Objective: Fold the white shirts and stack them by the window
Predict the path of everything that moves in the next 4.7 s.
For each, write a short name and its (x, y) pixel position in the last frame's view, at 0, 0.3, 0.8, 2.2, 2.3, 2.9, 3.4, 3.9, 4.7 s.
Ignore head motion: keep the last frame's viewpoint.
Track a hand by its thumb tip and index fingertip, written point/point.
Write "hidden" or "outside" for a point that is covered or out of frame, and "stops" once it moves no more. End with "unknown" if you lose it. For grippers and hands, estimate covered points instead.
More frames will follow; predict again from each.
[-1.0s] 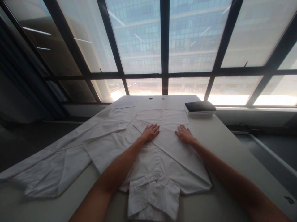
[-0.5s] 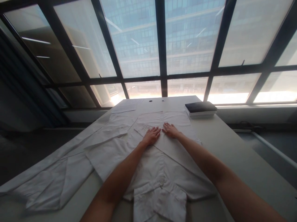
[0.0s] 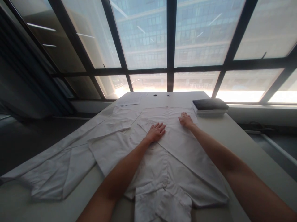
left hand: (165, 131)/(166, 126) (165, 131)/(166, 126) (165, 132)/(166, 126) (159, 128)/(158, 122) (159, 128)/(158, 122) (159, 128)/(157, 123) (160, 129)/(160, 125) (142, 199)/(155, 178) (146, 187)/(144, 191)
right hand: (179, 118)/(180, 114) (171, 118)/(172, 114) (184, 113)/(187, 111) (173, 138)/(172, 130) (178, 139)/(177, 131) (191, 171)/(184, 156) (200, 184)/(191, 166) (196, 219)/(180, 197) (185, 193)/(186, 198)

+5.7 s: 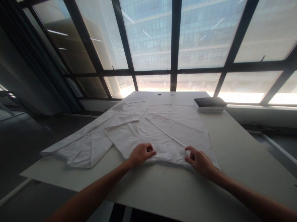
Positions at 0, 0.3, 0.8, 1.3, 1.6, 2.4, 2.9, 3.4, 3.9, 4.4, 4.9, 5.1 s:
left hand: (156, 152)/(152, 153) (161, 147)/(163, 142) (169, 157)/(173, 147) (154, 153)/(158, 143) (155, 145)/(160, 137) (171, 154)/(176, 145) (165, 153)/(167, 142) (162, 151)/(163, 141) stops
right hand: (187, 158)/(185, 152) (186, 145)/(179, 140) (167, 163)/(166, 146) (181, 171)/(178, 152) (186, 159)/(181, 145) (179, 160)/(172, 148) (187, 162)/(174, 148) (187, 163)/(174, 151) stops

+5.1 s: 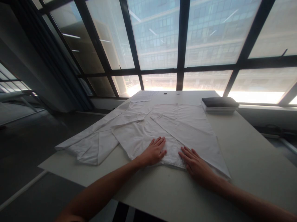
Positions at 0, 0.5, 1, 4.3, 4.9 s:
left hand: (166, 151)/(167, 141) (166, 151)/(166, 141) (146, 126)/(147, 123) (149, 130)/(152, 126) (154, 144)/(157, 135)
right hand: (189, 165)/(178, 153) (189, 165)/(178, 153) (190, 165)/(178, 153) (195, 108)/(195, 109) (197, 112)/(198, 111)

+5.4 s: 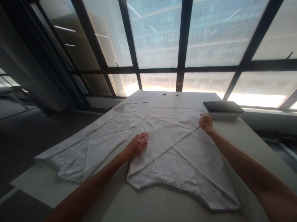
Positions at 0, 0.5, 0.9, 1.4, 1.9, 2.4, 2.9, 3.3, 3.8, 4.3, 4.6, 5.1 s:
left hand: (146, 142)/(150, 136) (157, 142)/(157, 134) (157, 142)/(157, 134) (154, 158)/(164, 151) (149, 159)/(159, 157) (156, 143)/(160, 138) (148, 142)/(149, 134) (146, 153)/(151, 144) (138, 167)/(148, 157) (174, 167)/(182, 155) (174, 170)/(183, 158) (161, 147)/(165, 138)
right hand: (201, 117)/(199, 114) (164, 132)/(163, 125) (191, 121)/(192, 116) (200, 126)/(199, 126) (200, 126)/(199, 128) (199, 119)/(196, 115) (189, 124)/(190, 119) (192, 123)/(194, 118) (191, 125)/(191, 118) (188, 142)/(188, 134) stops

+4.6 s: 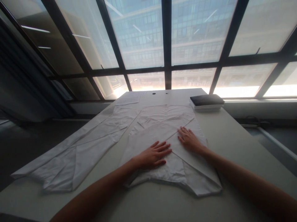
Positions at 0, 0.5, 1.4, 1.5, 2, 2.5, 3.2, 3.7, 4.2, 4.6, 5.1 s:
left hand: (166, 163)/(173, 151) (153, 144)/(156, 136) (148, 147)/(151, 139) (145, 140)/(147, 133) (148, 144)/(150, 136) (139, 144)/(141, 136) (142, 176)/(150, 160) (167, 155)/(175, 146) (169, 159)/(176, 151) (169, 157)/(177, 150) (183, 159)/(190, 152)

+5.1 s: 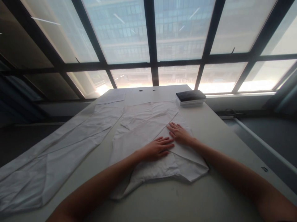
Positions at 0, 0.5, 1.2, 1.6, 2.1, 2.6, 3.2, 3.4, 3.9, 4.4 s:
left hand: (169, 154)/(176, 146) (164, 145)/(169, 141) unknown
right hand: (170, 133)/(167, 126) (170, 133)/(167, 126) (170, 122)/(169, 117) (171, 119)/(170, 116) (171, 119)/(170, 115) (165, 133)/(162, 125) (188, 132)/(190, 125) (189, 130)/(190, 123) (190, 129)/(191, 126) (186, 135)/(186, 134)

